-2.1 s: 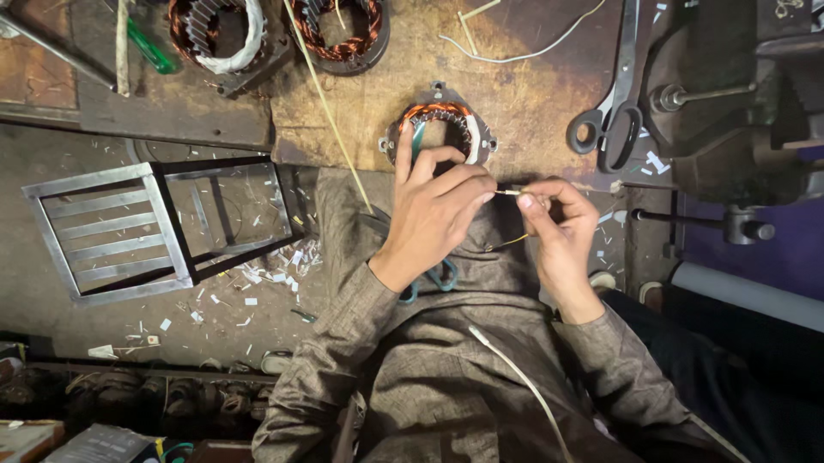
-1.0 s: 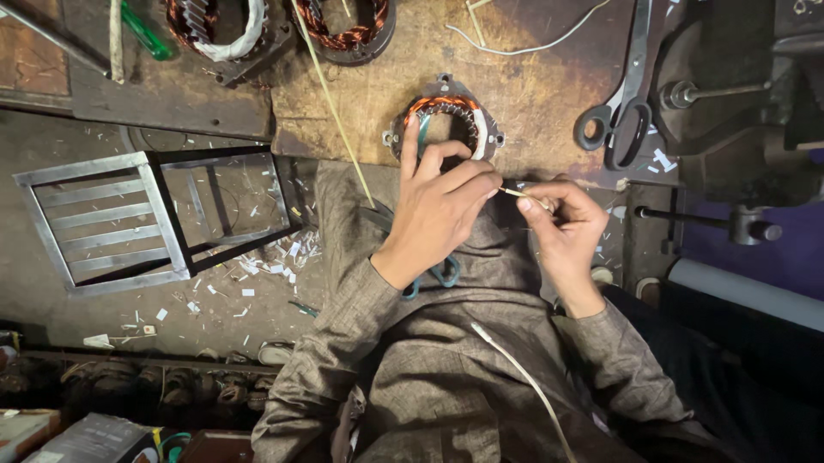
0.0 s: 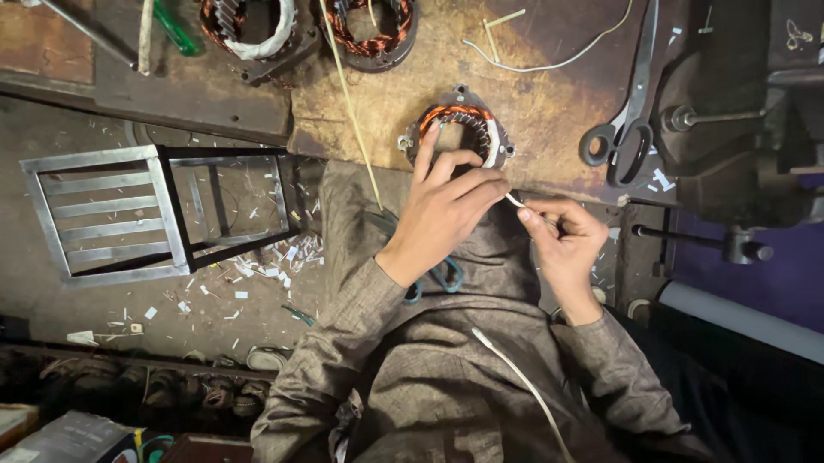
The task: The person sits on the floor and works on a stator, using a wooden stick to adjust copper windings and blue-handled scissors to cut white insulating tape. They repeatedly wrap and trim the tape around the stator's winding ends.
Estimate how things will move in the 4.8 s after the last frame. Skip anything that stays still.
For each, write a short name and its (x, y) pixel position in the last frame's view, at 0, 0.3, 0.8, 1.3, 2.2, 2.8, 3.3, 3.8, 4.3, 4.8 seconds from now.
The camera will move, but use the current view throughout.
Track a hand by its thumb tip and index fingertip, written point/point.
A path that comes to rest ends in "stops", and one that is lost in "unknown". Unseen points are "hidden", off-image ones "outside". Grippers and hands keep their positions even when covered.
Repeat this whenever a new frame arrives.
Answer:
yellow lead wire with cream sleeve: (530, 212) (530, 211) (543, 206) (536, 109) stops
thin white lead wire: (554, 66) (554, 66) (554, 66) (554, 66) hidden hidden (401, 239) (416, 234) stops
short cream insulating sleeve: (506, 18) (506, 18) (506, 18) (506, 18) (506, 18) (506, 18) (485, 20) (453, 214) (443, 229) (449, 225)
left hand: (492, 201)/(504, 184) (489, 203)/(503, 186) (496, 206)/(504, 189) (367, 221)/(345, 202) (408, 265)/(408, 220) (191, 275)/(157, 240) (388, 259)/(389, 254) (401, 252)/(397, 243) (409, 250)/(404, 241) (419, 261)/(415, 238)
right hand: (524, 210)/(530, 206) (524, 209)/(532, 204) (551, 223)/(561, 200) (556, 91)/(581, 81) (463, 258)/(452, 239) (437, 256)/(442, 246) (484, 28)/(488, 6) (453, 220)/(452, 206) (438, 233)/(441, 218) (440, 234)/(440, 222)

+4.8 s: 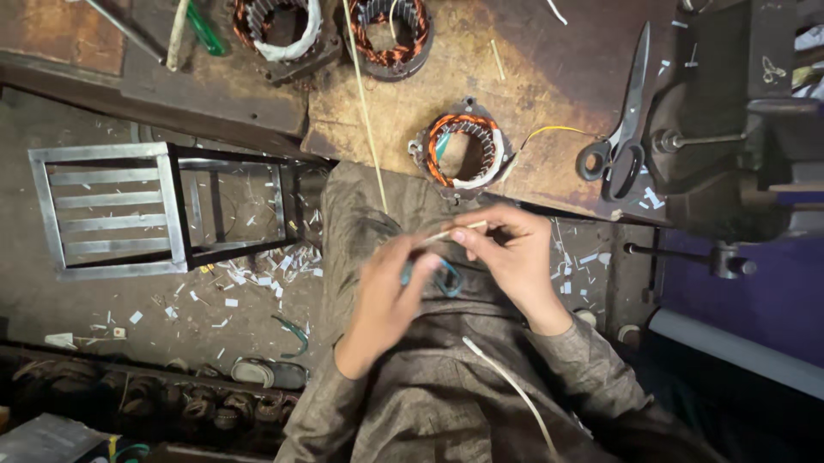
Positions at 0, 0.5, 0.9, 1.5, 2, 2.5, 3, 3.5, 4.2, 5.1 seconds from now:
blue-handled scissors: (431, 268) (431, 268) (431, 268) (423, 248) (421, 248) (479, 268) (475, 279) (460, 242) (459, 245) (462, 257)
thin white lead wire: (422, 243) (431, 245) (445, 252) (368, 218) (356, 216) (350, 213) (328, 205) (406, 225) (422, 226) (419, 233)
short cream insulating sleeve: (463, 228) (486, 221) (462, 249) hidden hidden hidden hidden hidden hidden hidden
left hand: (438, 257)/(434, 236) (432, 262)/(429, 247) (461, 266)/(454, 241) (366, 222)/(366, 216) (356, 221)/(353, 213) (348, 218)/(350, 214) (327, 211)/(328, 205) (400, 238)/(402, 224) (401, 242)/(406, 225) (404, 243)/(405, 236)
right hand: (455, 235)/(455, 224) (458, 235)/(458, 226) (443, 265)/(436, 251) (431, 298)/(429, 270) (454, 286)/(431, 264) (514, 303)/(512, 268) (493, 320)/(494, 284) (455, 286)/(484, 259) (465, 274)/(494, 254) (466, 280)/(492, 254)

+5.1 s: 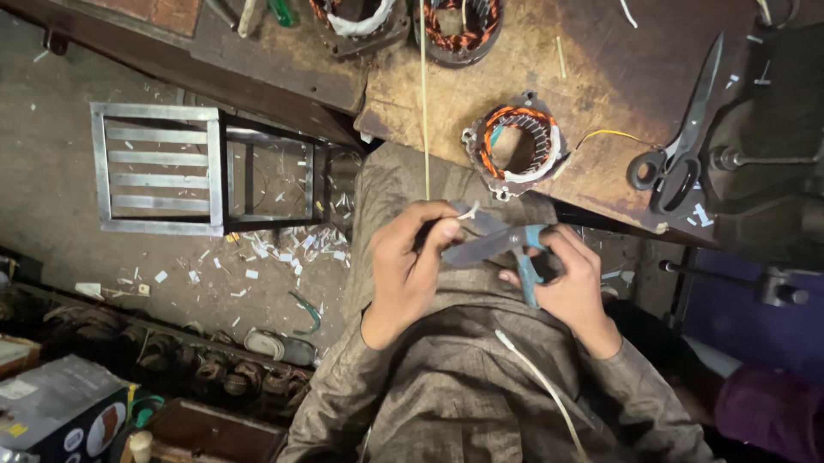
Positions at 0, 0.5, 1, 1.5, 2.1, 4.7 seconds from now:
blue-handled scissors: (514, 239) (527, 231) (518, 233) (479, 262) stops
thin white lead wire: (461, 216) (464, 243) (447, 218) (510, 245) (418, 259) (403, 232)
left hand: (453, 220)/(455, 214) (469, 239)/(468, 245) (445, 222)/(450, 217) (501, 250)/(503, 246) (413, 264)/(420, 269) (394, 208)/(399, 209)
right hand: (502, 269)/(533, 246) (543, 230)/(555, 223) (517, 265)/(549, 230) (516, 260)/(518, 229) outside unknown

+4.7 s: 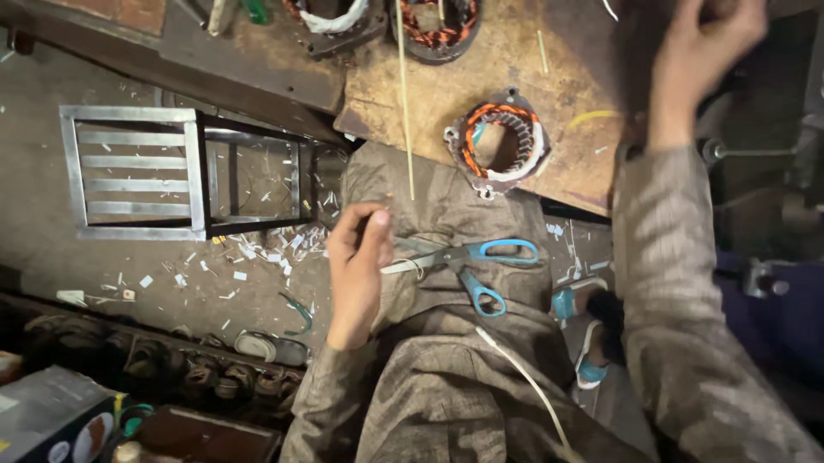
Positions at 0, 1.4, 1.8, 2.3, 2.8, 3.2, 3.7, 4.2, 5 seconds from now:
thin white lead wire: (393, 238) (460, 226) (489, 269) (498, 258) (518, 220) (558, 209) (533, 212) (511, 222) (476, 237)
left hand: (383, 214)/(388, 215) (456, 221)/(460, 224) (500, 264)/(502, 267) (512, 272)/(513, 269) (521, 219)/(523, 208) (558, 220)/(565, 207) (528, 234)/(538, 219) (466, 249)/(479, 234) (478, 247)/(488, 229)

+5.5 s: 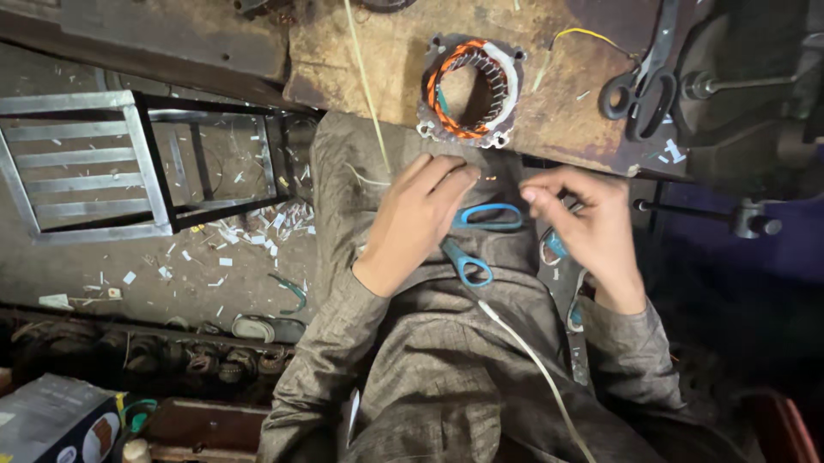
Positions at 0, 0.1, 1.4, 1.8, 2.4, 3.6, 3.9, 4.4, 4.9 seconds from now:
thin white lead wire: (463, 179) (470, 171) (524, 118) (521, 117) (522, 114) (518, 119) (528, 120) (522, 107) (536, 117)
left hand: (464, 194)/(475, 172) (469, 186)/(478, 165) (536, 122)/(538, 105) (538, 115)/(536, 100) (540, 115)/(538, 104) (533, 132)/(533, 118) (538, 124)/(541, 109) (539, 120)/(535, 52) (539, 130)/(541, 114)
right hand: (530, 191)/(530, 187) (541, 179)/(541, 175) (568, 89)/(567, 96) (558, 87)/(559, 91) (542, 122)/(546, 120) (541, 143)/(553, 139) (540, 154)/(548, 151) (538, 154)/(548, 144) (541, 148)/(549, 138)

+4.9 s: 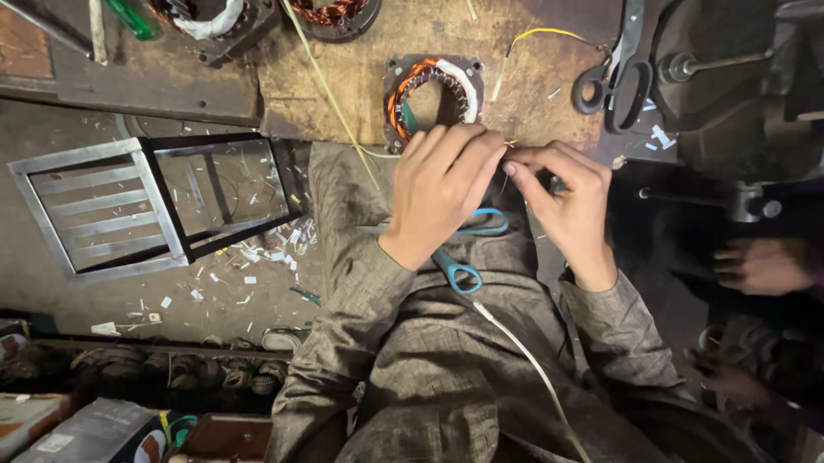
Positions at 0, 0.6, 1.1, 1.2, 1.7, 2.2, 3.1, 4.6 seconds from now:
thin white lead wire: (491, 144) (478, 153) (477, 158) (479, 160) (482, 160) (476, 166) (487, 173) hidden
left hand: (497, 156)/(495, 141) (495, 162)/(488, 147) (490, 168)/(485, 154) (490, 168)/(488, 152) (494, 173)/(496, 149) (491, 176)/(489, 142) (490, 194)/(494, 181) (486, 193)/(500, 180)
right hand: (510, 167)/(517, 157) (511, 150)/(515, 140) (492, 188)/(499, 178) (496, 200)/(504, 188) (497, 190)/(502, 181) (499, 198)/(505, 190) (508, 190)/(513, 189) (520, 210)/(521, 199)

